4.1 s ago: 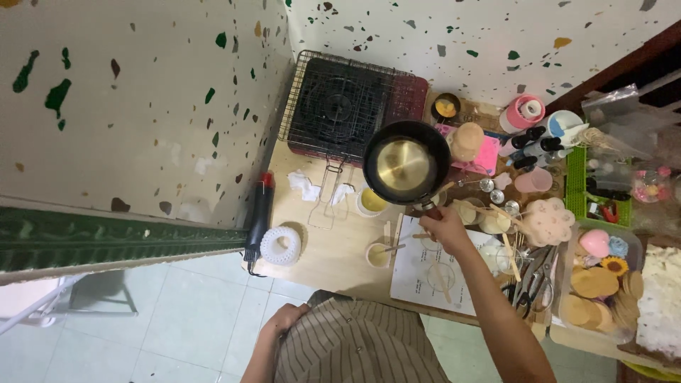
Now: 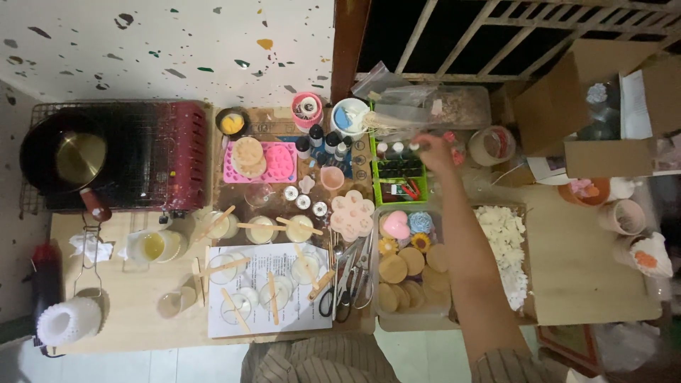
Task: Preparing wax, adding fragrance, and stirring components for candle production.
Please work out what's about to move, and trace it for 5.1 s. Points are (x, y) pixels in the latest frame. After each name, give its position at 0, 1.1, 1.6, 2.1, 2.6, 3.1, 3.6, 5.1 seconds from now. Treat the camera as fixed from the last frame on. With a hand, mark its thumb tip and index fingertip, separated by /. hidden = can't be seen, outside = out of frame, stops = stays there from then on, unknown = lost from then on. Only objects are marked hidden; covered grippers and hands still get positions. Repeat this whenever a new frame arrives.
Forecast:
small bottle with green label: hidden hidden hidden hidden hidden (424, 167) (396, 193) (386, 240)
left hand: outside (277, 335)/(276, 325) (283, 334)/(284, 316) (280, 335)/(280, 316) (283, 333)/(285, 309) (286, 334)/(286, 309) (296, 304)/(300, 283) (101, 247)/(95, 257)
right hand: (421, 148)/(413, 139) (402, 165)/(405, 157) (410, 163)/(412, 156) (416, 158)/(415, 152) (419, 174)/(428, 168) (434, 164)/(439, 163) (423, 186)/(418, 186) (394, 257)/(393, 266)

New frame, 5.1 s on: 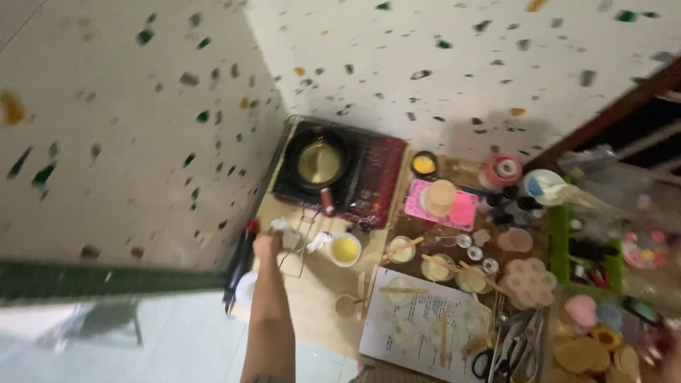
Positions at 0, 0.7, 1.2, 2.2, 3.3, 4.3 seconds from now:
large crumpled white tissue: (283, 233) (358, 253) (556, 301) (580, 330) (556, 298) (575, 316)
small bottle with green label: (641, 310) (575, 291) (583, 336) (610, 331) (600, 307) (613, 327)
small black bottle cap: hidden (601, 298) (621, 337) (629, 331) (631, 319) (657, 343)
left hand: (281, 229)/(271, 236) (351, 264)/(343, 249) (550, 311)/(550, 304) (576, 335)/(582, 312) (556, 309)/(551, 285) (574, 322)/(574, 307)
right hand: (656, 330)/(643, 339) (612, 303)/(603, 293) (629, 343)/(623, 332) (637, 332)/(630, 333) (645, 349)/(645, 323) (658, 342)/(665, 333)

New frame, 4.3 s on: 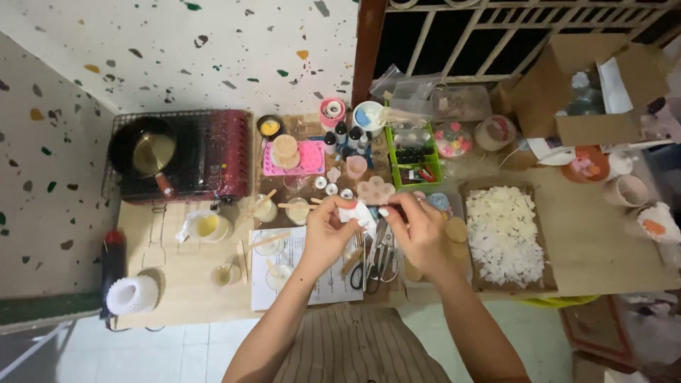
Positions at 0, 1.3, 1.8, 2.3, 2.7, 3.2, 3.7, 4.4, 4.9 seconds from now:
large crumpled white tissue: (359, 216) (351, 166) (344, 166) hidden hidden hidden hidden hidden hidden
small bottle with green label: (373, 213) (363, 170) hidden hidden hidden hidden hidden hidden hidden
small black bottle cap: (387, 212) (428, 153) (448, 178) (449, 187) (449, 191) (448, 196) (451, 198) (449, 200) (440, 196)
left hand: (362, 222)/(356, 209) (352, 163)/(357, 162) (352, 165)/(337, 167) (352, 164)/(339, 162) (353, 163)/(339, 160) (350, 166)/(336, 167) (349, 165)/(336, 160) (349, 164)/(336, 160) (348, 165)/(333, 166)
right hand: (386, 210)/(392, 203) (429, 161)/(428, 147) (448, 184)/(449, 174) (450, 194)/(451, 182) (449, 198)/(450, 186) (448, 201)/(449, 191) (450, 203)/(452, 192) (448, 206)/(448, 196) (439, 204)/(442, 191)

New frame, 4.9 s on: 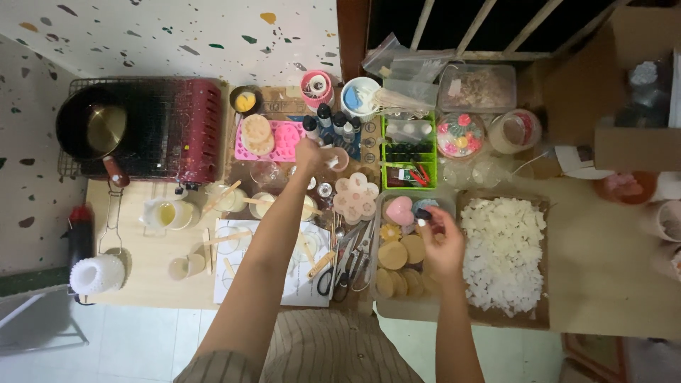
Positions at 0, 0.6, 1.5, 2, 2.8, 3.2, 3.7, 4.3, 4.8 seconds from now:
large crumpled white tissue: hidden (329, 164) (352, 207) (316, 218) (107, 337) outside outside outside outside
small bottle with green label: hidden (341, 157) (363, 202) (439, 160) hidden hidden hidden hidden hidden
small black bottle cap: (424, 214) (355, 152) (372, 201) hidden hidden hidden hidden hidden hidden
left hand: (336, 153)/(319, 152) (323, 156)/(335, 155) (351, 206)/(358, 200) (315, 217)/(318, 199) (79, 343)/(102, 316) outside/(71, 363) outside outside outside
right hand: (421, 223)/(427, 208) (360, 161)/(355, 144) (379, 199)/(375, 200) (446, 156)/(451, 152) (364, 211)/(367, 206) (344, 167)/(344, 162) (223, 245)/(219, 240) (199, 278)/(197, 276) (206, 280)/(207, 278)

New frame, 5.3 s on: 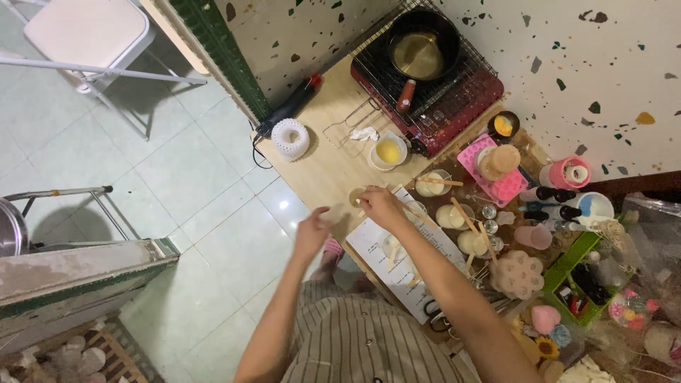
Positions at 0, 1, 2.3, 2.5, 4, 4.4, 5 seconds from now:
large crumpled white tissue: hidden hidden hidden hidden (328, 220) (335, 222) (345, 224)
small translucent mixing cup: (359, 198) (359, 183) (359, 182) (360, 182) (390, 177) stops
thin metal stirrer: hidden hidden (370, 187) (371, 184) (549, 240) (543, 239) (542, 240)
left hand: (329, 222)/(327, 209) (355, 197)/(351, 178) (357, 195)/(353, 175) (356, 194)/(353, 176) (346, 215)/(330, 198) (353, 217)/(336, 201) (362, 221)/(348, 205)
right hand: (363, 199)/(360, 195) (361, 191)/(361, 190) (375, 190)/(371, 181) (381, 199)/(377, 190) (554, 243)/(551, 238) (548, 242)/(548, 237) (545, 245)/(545, 241)

